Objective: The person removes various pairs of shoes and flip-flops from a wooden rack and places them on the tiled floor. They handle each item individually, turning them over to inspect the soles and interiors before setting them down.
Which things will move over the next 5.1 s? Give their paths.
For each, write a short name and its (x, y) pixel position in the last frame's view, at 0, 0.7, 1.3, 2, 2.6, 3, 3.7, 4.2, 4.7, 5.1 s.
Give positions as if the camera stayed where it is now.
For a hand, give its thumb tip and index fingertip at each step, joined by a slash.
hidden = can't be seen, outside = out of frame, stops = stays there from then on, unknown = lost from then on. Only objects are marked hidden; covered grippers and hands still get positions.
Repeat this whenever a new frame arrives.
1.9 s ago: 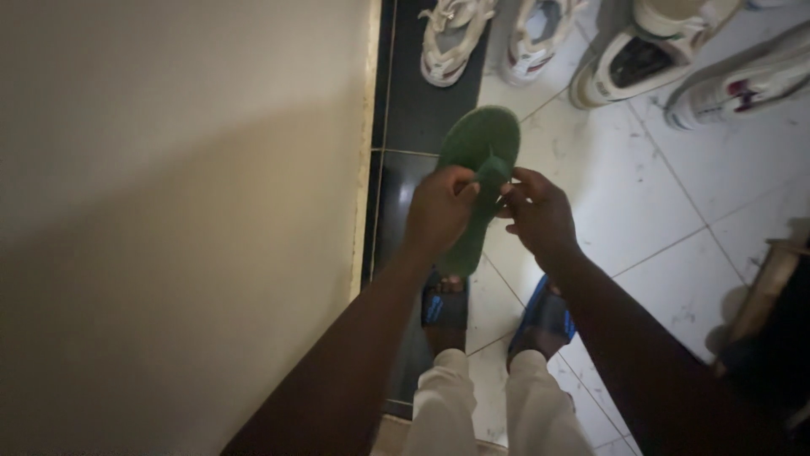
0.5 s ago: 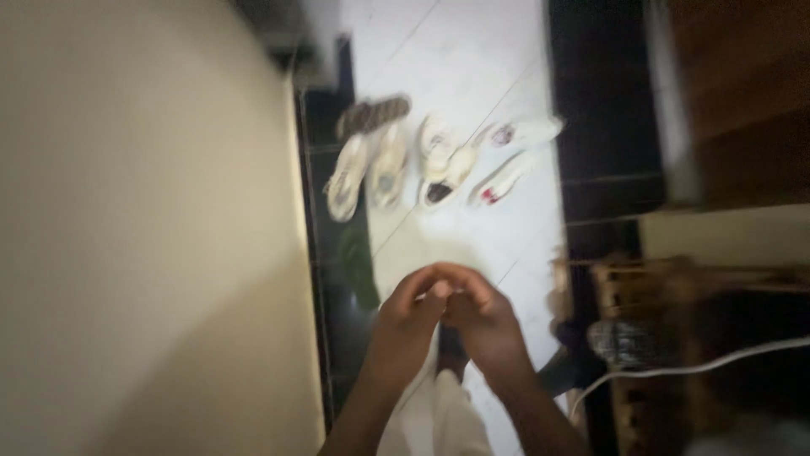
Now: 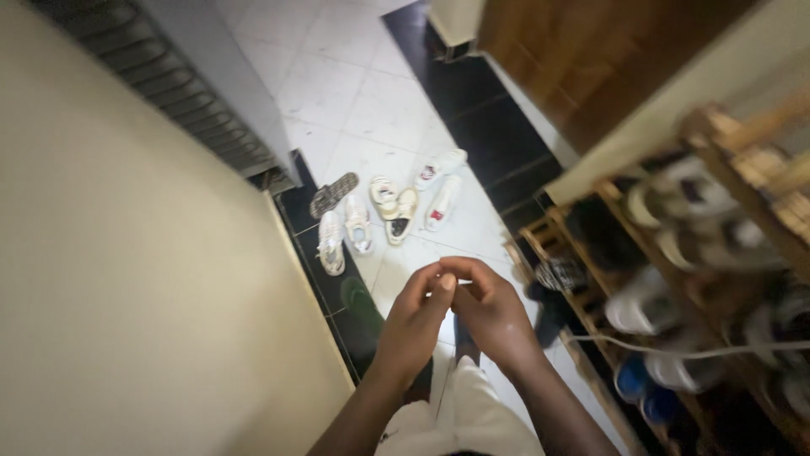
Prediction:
left hand: (447, 280)/(447, 268) outside outside outside outside outside outside unknown
right hand: (450, 287)/(442, 266) outside outside outside unknown

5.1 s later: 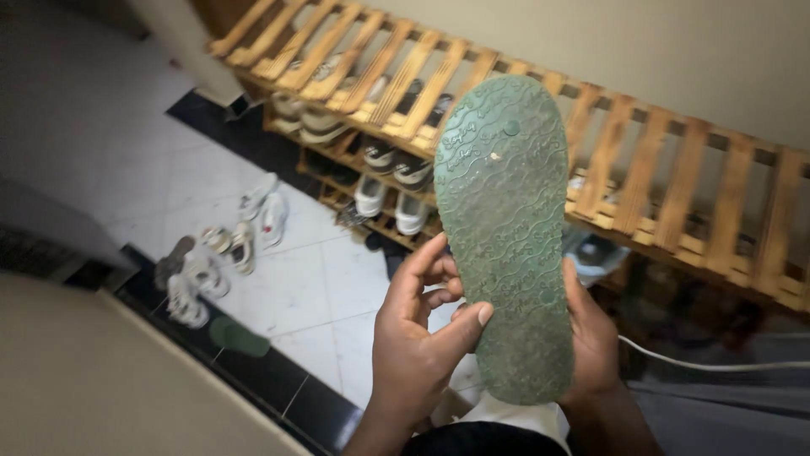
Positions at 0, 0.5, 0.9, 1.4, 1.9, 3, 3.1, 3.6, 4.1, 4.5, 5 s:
green flip-flop: (509, 241) (365, 244) (280, 169) (210, 150) (120, 161) (118, 83) (121, 73) (126, 44) (134, 31) (117, 17) (83, 13)
left hand: (487, 314)/(447, 239) (322, 293)/(282, 246) (237, 194)/(212, 179) (174, 143)/(182, 147) (79, 148)/(106, 148) (63, 51)/(74, 50) (69, 42)/(78, 41) (79, 13)/(80, 10) (87, 2)/(94, 2) outside outside
right hand: (570, 264)/(501, 259) (408, 240)/(356, 258) (307, 146)/(263, 166) (212, 131)/(215, 160) (99, 164)/(98, 139) (100, 46)/(115, 51) (104, 37)/(118, 43) (111, 15)/(126, 22) (113, 6)/(132, 6) outside outside

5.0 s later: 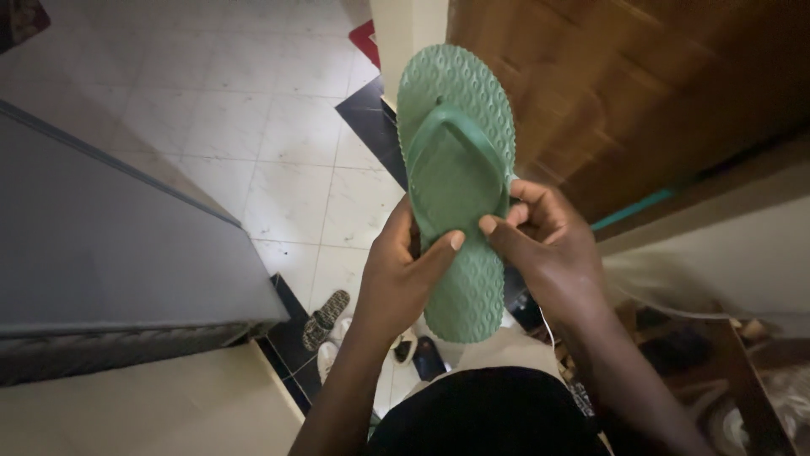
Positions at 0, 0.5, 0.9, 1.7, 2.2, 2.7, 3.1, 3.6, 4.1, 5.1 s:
green flip-flop: (458, 194) (389, 130) (385, 19) outside outside (260, 17) (275, 42) (310, 94) (315, 106) (310, 106)
left hand: (459, 235)/(447, 190) (390, 146)/(366, 116) (397, 8)/outside outside (227, 14)/outside (253, 26)/(252, 20) (269, 46)/(267, 42) (299, 88)/(297, 90) (305, 95)/(310, 101) (269, 46)/(276, 54)
right hand: (486, 222)/(497, 188) (413, 137)/(415, 112) (414, 6)/outside outside outside (260, 2)/(266, 1) (277, 28)/(281, 29) (319, 97)/(319, 95) (321, 102)/(316, 98) (287, 51)/(287, 53)

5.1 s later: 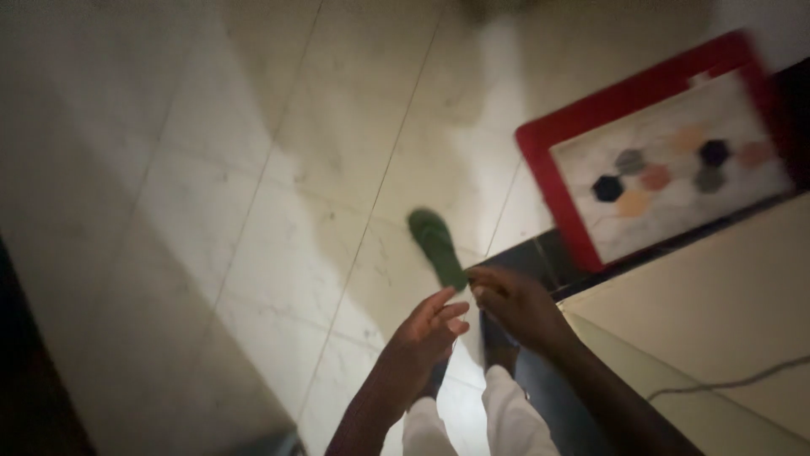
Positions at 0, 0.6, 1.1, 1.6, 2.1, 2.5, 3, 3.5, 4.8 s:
right hand: (477, 290)/(467, 276) outside unknown

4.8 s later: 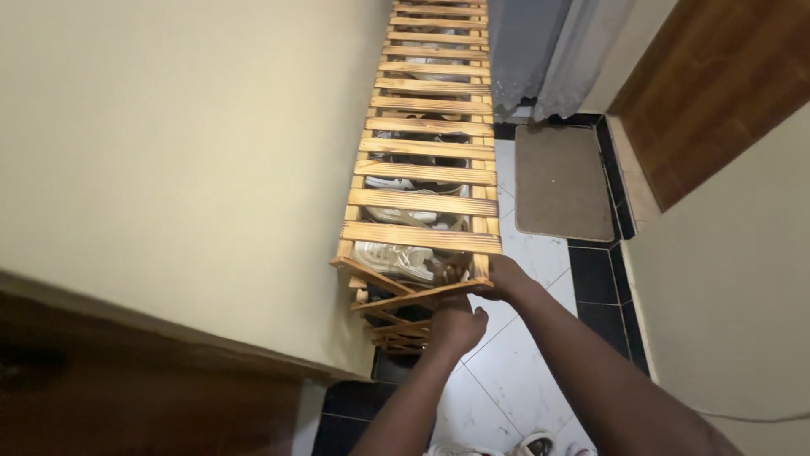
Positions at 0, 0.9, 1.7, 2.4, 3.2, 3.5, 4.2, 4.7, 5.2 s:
beige lace-up sneaker: (408, 262) (498, 296) outside outside outside outside outside outside outside
left hand: (482, 309)/(461, 283) (540, 364)/(543, 317) outside outside outside outside outside outside outside
right hand: (456, 281)/(455, 264) (541, 346)/(549, 334) outside outside outside outside outside outside outside

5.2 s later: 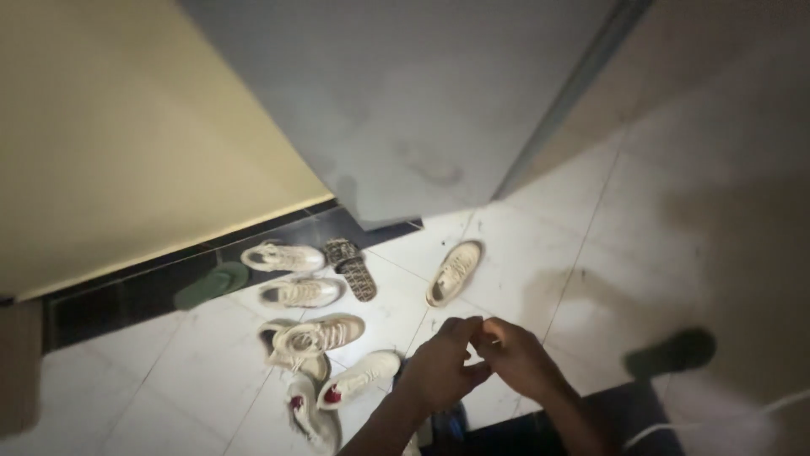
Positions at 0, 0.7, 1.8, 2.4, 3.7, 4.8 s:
left hand: (488, 361)/(481, 315) outside unknown
right hand: (475, 331)/(474, 327) outside unknown

